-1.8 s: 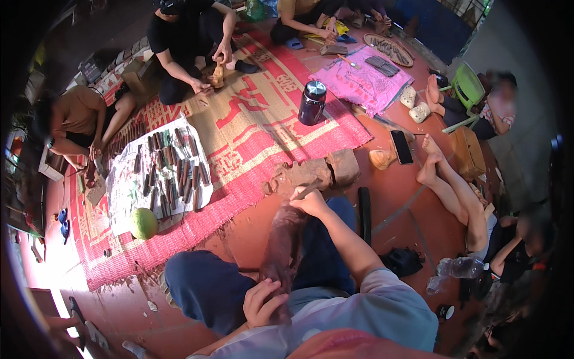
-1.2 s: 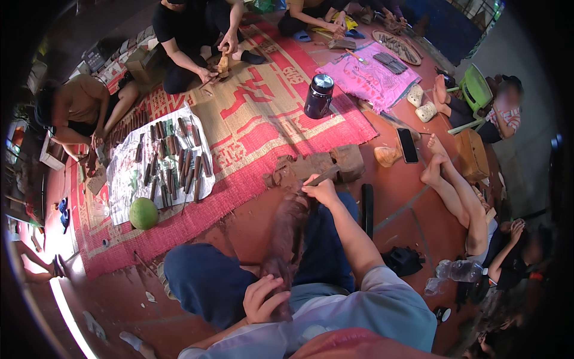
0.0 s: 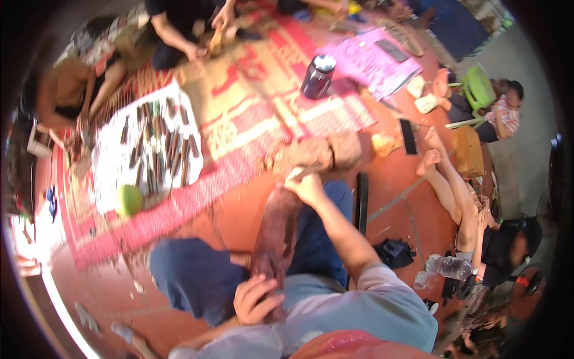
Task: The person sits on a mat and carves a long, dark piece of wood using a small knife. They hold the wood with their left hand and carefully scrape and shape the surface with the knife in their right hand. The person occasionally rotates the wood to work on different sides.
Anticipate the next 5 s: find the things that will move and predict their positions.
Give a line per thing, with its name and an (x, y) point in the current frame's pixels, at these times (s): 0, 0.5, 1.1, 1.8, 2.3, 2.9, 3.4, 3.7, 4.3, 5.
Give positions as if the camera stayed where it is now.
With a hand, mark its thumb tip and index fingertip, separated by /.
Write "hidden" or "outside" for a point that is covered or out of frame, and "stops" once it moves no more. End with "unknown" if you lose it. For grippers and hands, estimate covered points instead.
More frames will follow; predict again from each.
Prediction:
flat metal carving knife: (307, 171) (320, 152) (117, 178) (135, 185) (137, 179) (280, 162) (306, 173) (301, 165) (160, 125) (313, 167)
long dark wooden carving: (276, 241) (281, 233) (277, 243) (286, 206) (280, 257) (279, 248) stops
left hand: (279, 300)/(281, 295) (275, 290)/(277, 288) (269, 286)/(267, 274) (268, 281)/(265, 272) (272, 287)/(274, 284) (276, 288)/(276, 284) (276, 286)/(275, 286) (272, 288)/(272, 285) (272, 290)/(273, 284) (274, 289)/(272, 278)
right hand: (292, 179)/(295, 178) (294, 160)/(295, 159) (114, 197)/(118, 198) (124, 206)/(130, 176) (127, 203)/(136, 171) (257, 178)/(255, 162) (288, 184)/(291, 180) (285, 181)/(287, 177) (152, 171)/(144, 141) (292, 180)/(293, 177)

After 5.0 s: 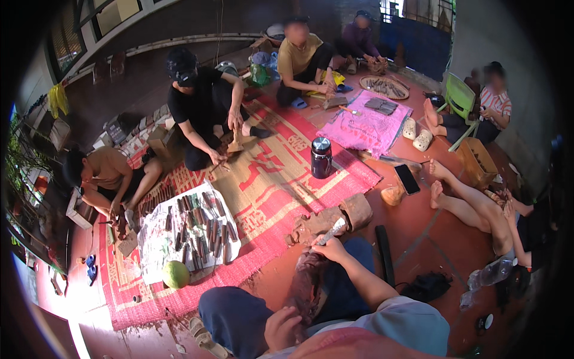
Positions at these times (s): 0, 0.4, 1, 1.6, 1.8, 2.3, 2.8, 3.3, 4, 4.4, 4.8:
flat metal carving knife: (330, 233) (300, 220) (278, 208) (326, 244) (328, 237) (329, 237) (329, 238) (330, 240) (334, 240) (329, 238) (329, 239)
left hand: (304, 327)/(300, 317) (305, 325)/(303, 320) (301, 329)/(300, 322) (307, 331)/(307, 323) (305, 328)/(306, 321) (305, 328)/(307, 323) (305, 330)/(305, 322) (313, 334)/(306, 322) (307, 331)/(307, 322) (307, 330)/(308, 321) (314, 333)/(307, 322)
right hand: (315, 247)/(316, 245) (279, 245)/(274, 227) (266, 238)/(262, 236) (313, 258)/(315, 253) (314, 253)/(316, 249) stops

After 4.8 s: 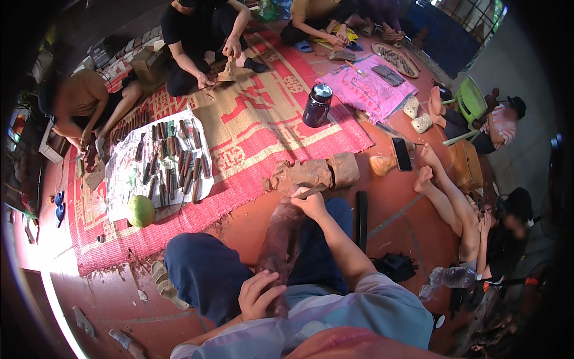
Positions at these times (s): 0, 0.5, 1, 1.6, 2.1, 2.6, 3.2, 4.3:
flat metal carving knife: (309, 192) (312, 193) (311, 193) (314, 192) (311, 192) (313, 191) (312, 190) (304, 176)
left hand: (286, 300)/(280, 286) (286, 300)/(280, 287) (279, 298)/(282, 286) (278, 297)/(281, 288) (277, 293)/(283, 287) (278, 293)/(282, 288) (279, 292)/(277, 279) (278, 288)/(278, 280)
right hand: (293, 201)/(295, 197) (294, 200)/(297, 197) (294, 200)/(296, 197) (295, 199)/(297, 197) (293, 201)/(296, 197) (294, 201)/(296, 197) (292, 191)/(294, 191) (280, 190)/(277, 182)

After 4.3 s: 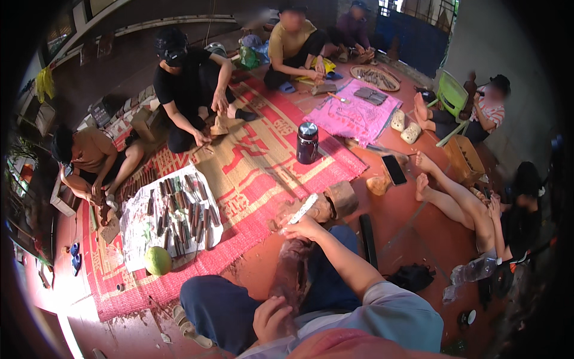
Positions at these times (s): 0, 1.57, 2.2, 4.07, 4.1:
flat metal carving knife: (303, 210) (324, 222) (338, 213) (320, 221) (319, 220)
left hand: (290, 314)/(288, 307) (296, 327)/(288, 310) (310, 329)/(313, 316) (290, 319)/(290, 311) (290, 320)/(290, 311)
right hand: (283, 227)/(280, 220) (315, 216)/(306, 226) (320, 220)/(320, 216) (305, 233)/(307, 230) (305, 231)/(307, 229)

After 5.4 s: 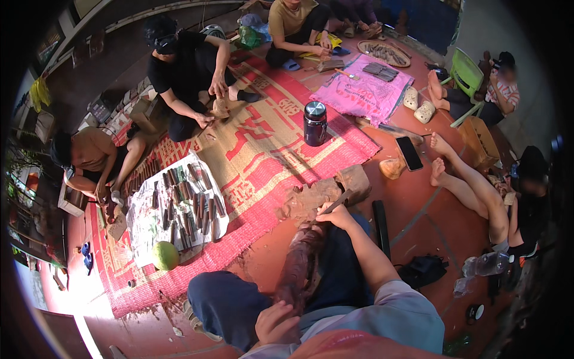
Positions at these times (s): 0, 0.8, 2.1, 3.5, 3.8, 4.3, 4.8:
flat metal carving knife: (335, 205) (333, 206) (335, 204) (345, 196) (234, 186) (337, 201) (329, 211)
long dark wooden carving: (300, 271) (293, 277) (293, 277) (299, 267) (300, 285) (301, 266) (300, 269)
right hand: (316, 218)/(320, 215) (315, 220)/(317, 217) (316, 219)/(318, 217) (322, 203)/(322, 202) (225, 217)/(221, 205) (315, 214)/(315, 211) (313, 225)/(314, 221)

